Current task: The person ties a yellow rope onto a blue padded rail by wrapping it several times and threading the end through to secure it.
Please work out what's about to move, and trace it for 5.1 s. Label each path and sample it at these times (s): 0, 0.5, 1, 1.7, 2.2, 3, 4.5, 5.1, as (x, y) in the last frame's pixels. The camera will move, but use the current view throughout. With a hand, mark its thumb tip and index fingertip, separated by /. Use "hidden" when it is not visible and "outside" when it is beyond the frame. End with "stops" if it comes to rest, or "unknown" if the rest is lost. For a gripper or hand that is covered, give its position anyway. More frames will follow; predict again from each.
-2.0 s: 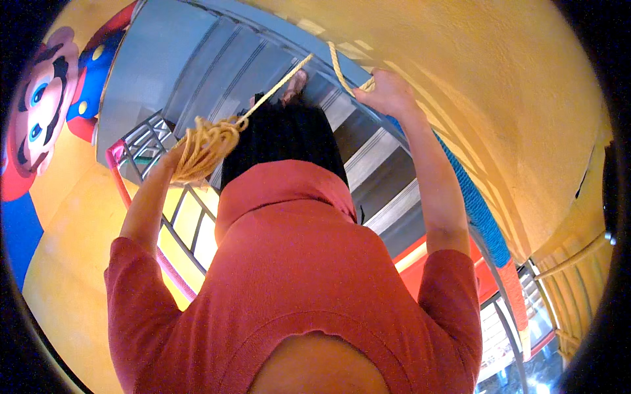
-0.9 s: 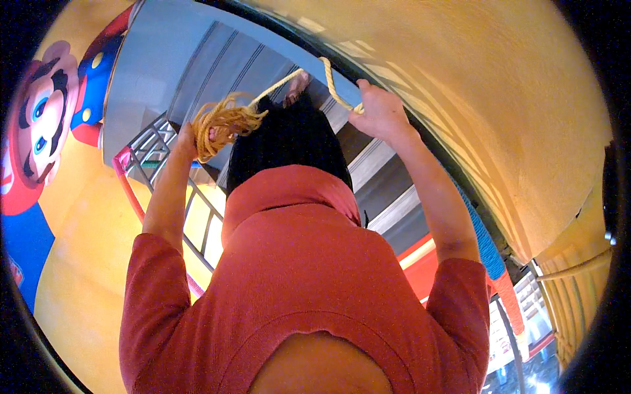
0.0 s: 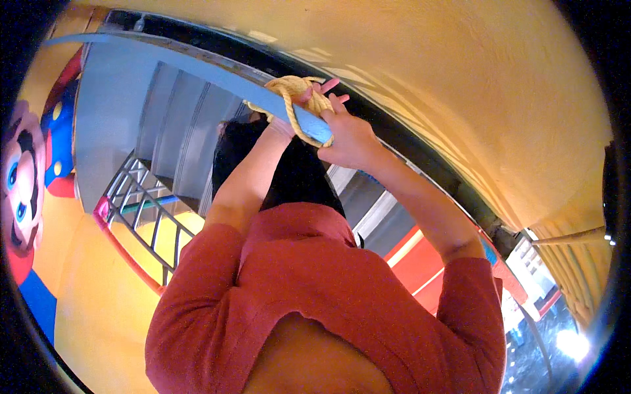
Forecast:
coiled yellow rope: (294, 97) (296, 92) (298, 104) (305, 109) (300, 112) (209, 46) (303, 97) (301, 98)
left hand: (309, 90)/(318, 91) (326, 72)/(356, 61) (312, 74)/(356, 81) (289, 121)/(304, 121) (297, 110)/(321, 116) (190, 69)/(194, 55) (297, 84)/(335, 75) (284, 95)/(311, 80)
right hand: (327, 151)/(327, 120) (333, 153)/(329, 122) (331, 154)/(326, 129) (330, 154)/(325, 127) (321, 154)/(318, 130) (320, 145)/(319, 122) (323, 155)/(315, 112) (325, 155)/(319, 126)

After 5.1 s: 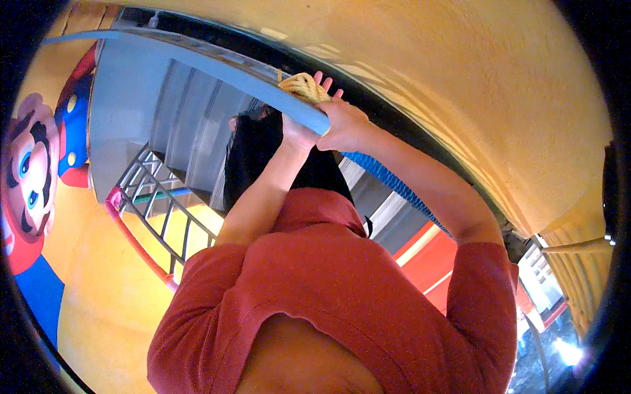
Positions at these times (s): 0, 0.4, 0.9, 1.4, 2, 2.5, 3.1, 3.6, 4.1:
coiled yellow rope: (304, 89) (305, 91) (302, 93) (295, 85) (93, 159) (133, 232) (159, 182) (252, 105) (302, 73)
left hand: (287, 86)/(314, 72) (285, 98)/(308, 99) (355, 83)/(329, 102) (329, 67)/(309, 77) (60, 280)/(52, 226) (101, 302)/(90, 284) (128, 210)/(128, 200) (249, 93)/(259, 91) (282, 54)/(334, 53)
right hand: (326, 143)/(321, 116) (323, 141)/(323, 121) (320, 142)/(324, 122) (316, 138)/(314, 110) (324, 123)/(324, 105) (333, 119)/(329, 94) (328, 128)/(319, 97) (330, 126)/(328, 97) (329, 133)/(320, 91)

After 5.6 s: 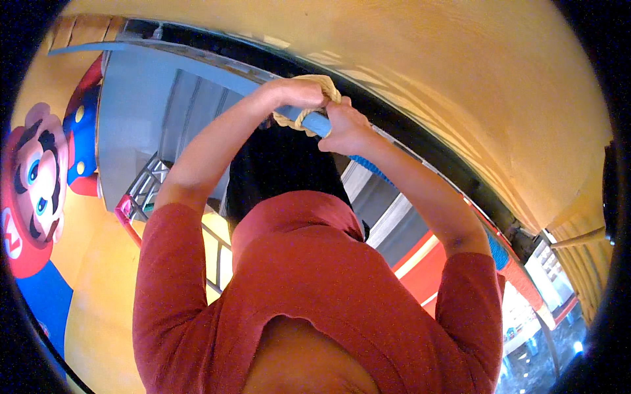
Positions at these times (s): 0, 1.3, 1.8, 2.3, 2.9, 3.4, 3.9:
coiled yellow rope: (314, 95) (175, 300) (171, 225) (125, 260) (119, 242) (126, 283) (312, 169)
left hand: (324, 101)/(321, 105) (140, 318)/(189, 328) (181, 247)/(176, 240) (88, 285)/(77, 288) (68, 258)/(64, 249) (86, 290)/(82, 284) (341, 144)/(346, 136)
right hand: (329, 145)/(329, 111) (331, 132)/(329, 97) (344, 121)/(340, 86) (353, 123)/(347, 86) (346, 124)/(339, 87) (343, 127)/(341, 101) (347, 123)/(346, 96)

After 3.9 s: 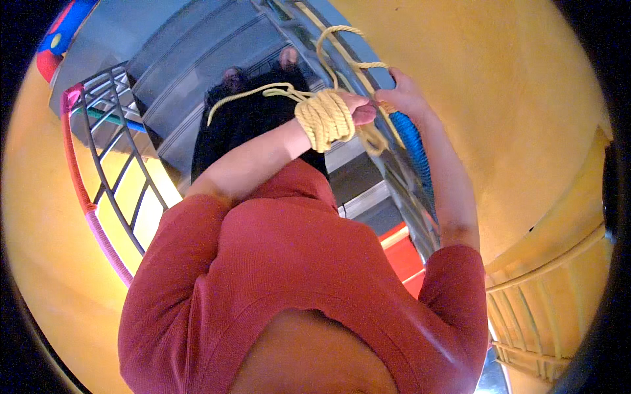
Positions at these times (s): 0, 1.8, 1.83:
coiled yellow rope: (325, 118) (325, 100) (325, 99)
left hand: (370, 106)/(374, 104) (371, 83)/(368, 89) (370, 83)/(367, 89)
right hand: (378, 94)/(382, 77) (383, 86)/(366, 87) (383, 88)/(365, 88)

